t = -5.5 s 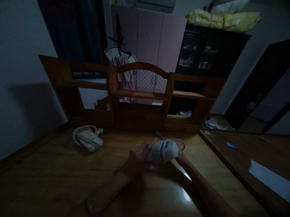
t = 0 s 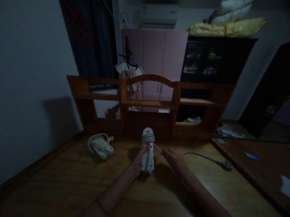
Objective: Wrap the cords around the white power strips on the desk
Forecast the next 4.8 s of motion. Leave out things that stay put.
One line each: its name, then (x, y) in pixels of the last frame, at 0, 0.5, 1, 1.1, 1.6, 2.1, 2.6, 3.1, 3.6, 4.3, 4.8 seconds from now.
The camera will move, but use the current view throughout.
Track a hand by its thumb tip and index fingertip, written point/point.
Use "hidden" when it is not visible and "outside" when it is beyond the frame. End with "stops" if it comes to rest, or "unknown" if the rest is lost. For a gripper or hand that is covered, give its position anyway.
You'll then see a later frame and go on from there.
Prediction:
white power strip with grey cord: (148, 150) (148, 150) (148, 150) (148, 150) (149, 147) (140, 139) (151, 149) (152, 151) (152, 152) (165, 169) (167, 167)
right hand: (165, 157)/(162, 155) (163, 156)/(163, 155) (165, 156)/(163, 154) (165, 156)/(162, 154) (166, 154)/(165, 155) (167, 153)/(165, 152) (167, 160)/(163, 156) (166, 163)/(161, 158) (163, 163)/(161, 159) (173, 153)/(179, 152) (174, 149)/(178, 154)

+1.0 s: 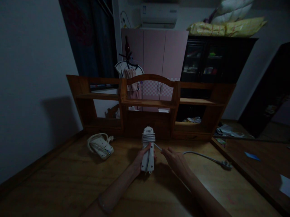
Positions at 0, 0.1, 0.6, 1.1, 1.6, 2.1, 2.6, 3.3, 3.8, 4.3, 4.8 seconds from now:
white power strip with grey cord: (148, 150) (148, 150) (149, 147) (139, 139) (150, 148) (152, 151) (152, 152) (165, 169) (166, 167) (162, 156) (136, 140)
left hand: (150, 144)/(154, 150) (151, 145)/(154, 151) (154, 147)/(150, 146) (143, 143)/(137, 134) (143, 152)/(152, 140) (146, 155)/(153, 141) (149, 157)/(152, 144) (165, 179)/(164, 164) (162, 165)/(165, 158) (161, 164)/(160, 150) (140, 137)/(137, 136)
right hand: (165, 155)/(162, 153) (165, 155)/(162, 153) (165, 154)/(165, 154) (167, 153)/(165, 152) (167, 159)/(163, 156) (166, 163)/(160, 158) (163, 163)/(161, 159) (173, 152)/(179, 152) (173, 149)/(178, 154) (172, 155)/(174, 155) (170, 153)/(165, 149)

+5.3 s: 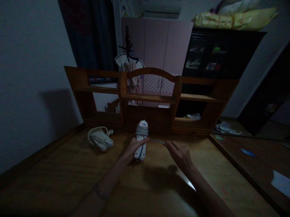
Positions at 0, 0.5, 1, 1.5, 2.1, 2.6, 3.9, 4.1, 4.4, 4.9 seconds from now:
white power strip with grey cord: (141, 140) (145, 141) (148, 142) (158, 150) (160, 154) (167, 165) (162, 154) (161, 151) (157, 146) (152, 144)
left hand: (148, 139)/(146, 142) (152, 142)/(146, 139) (149, 147)/(146, 133) (158, 157)/(157, 148) (160, 163)/(160, 151) (164, 162)/(167, 158) (165, 163)/(163, 146) (165, 160)/(160, 143) (163, 154)/(157, 142) (156, 143)/(156, 144)
right hand: (169, 148)/(165, 144) (174, 144)/(171, 138) (161, 161)/(154, 156) (170, 150)/(173, 149) (171, 148)/(173, 148) (171, 153)/(177, 154) (166, 151)/(163, 151) (165, 150)/(161, 148) (166, 149)/(164, 153) (161, 150)/(160, 147)

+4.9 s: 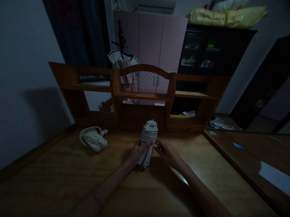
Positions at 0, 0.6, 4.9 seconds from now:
white power strip with grey cord: (147, 143) (144, 143) (195, 145)
right hand: (156, 148)/(155, 145) (160, 144)/(159, 141) (183, 162)/(176, 156)

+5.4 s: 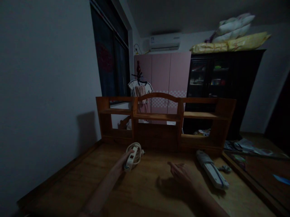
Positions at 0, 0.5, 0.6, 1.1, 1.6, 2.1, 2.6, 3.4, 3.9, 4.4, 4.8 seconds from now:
white power strip with cream cord: (132, 158) (156, 161) (158, 162) (167, 165) (164, 164) (161, 163) (160, 162) (176, 150) (171, 153) (164, 160) (161, 162)
left hand: (135, 150)/(135, 151) (155, 154)/(160, 156) (157, 156)/(160, 156) (160, 159)/(163, 158) (154, 154)/(155, 156) (150, 151)/(149, 156) (142, 147)/(141, 150) (144, 148)/(146, 149) (149, 151)/(144, 142) (149, 151)/(149, 147) (143, 149)/(142, 145)

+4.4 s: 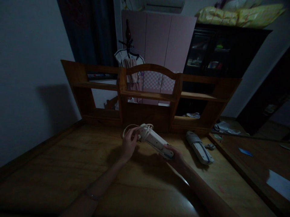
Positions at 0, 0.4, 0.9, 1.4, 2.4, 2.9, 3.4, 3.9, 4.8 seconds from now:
white power strip with cream cord: (155, 141) (152, 143) (170, 131) (166, 135) (157, 143) (153, 149) (158, 141) (177, 129) (172, 132)
left hand: (138, 132)/(139, 128) (132, 130)/(131, 125) (140, 133)/(140, 131) (131, 129)/(134, 133) (142, 134)/(144, 130) (139, 131)/(139, 131) unknown
right hand: (165, 145)/(162, 146) (165, 148)/(160, 150) (181, 137)/(174, 136) (175, 137)/(171, 138) (167, 143)/(160, 146) (164, 147)/(159, 152) (174, 143)/(166, 146) (187, 134)/(183, 133) (182, 140)/(175, 140)

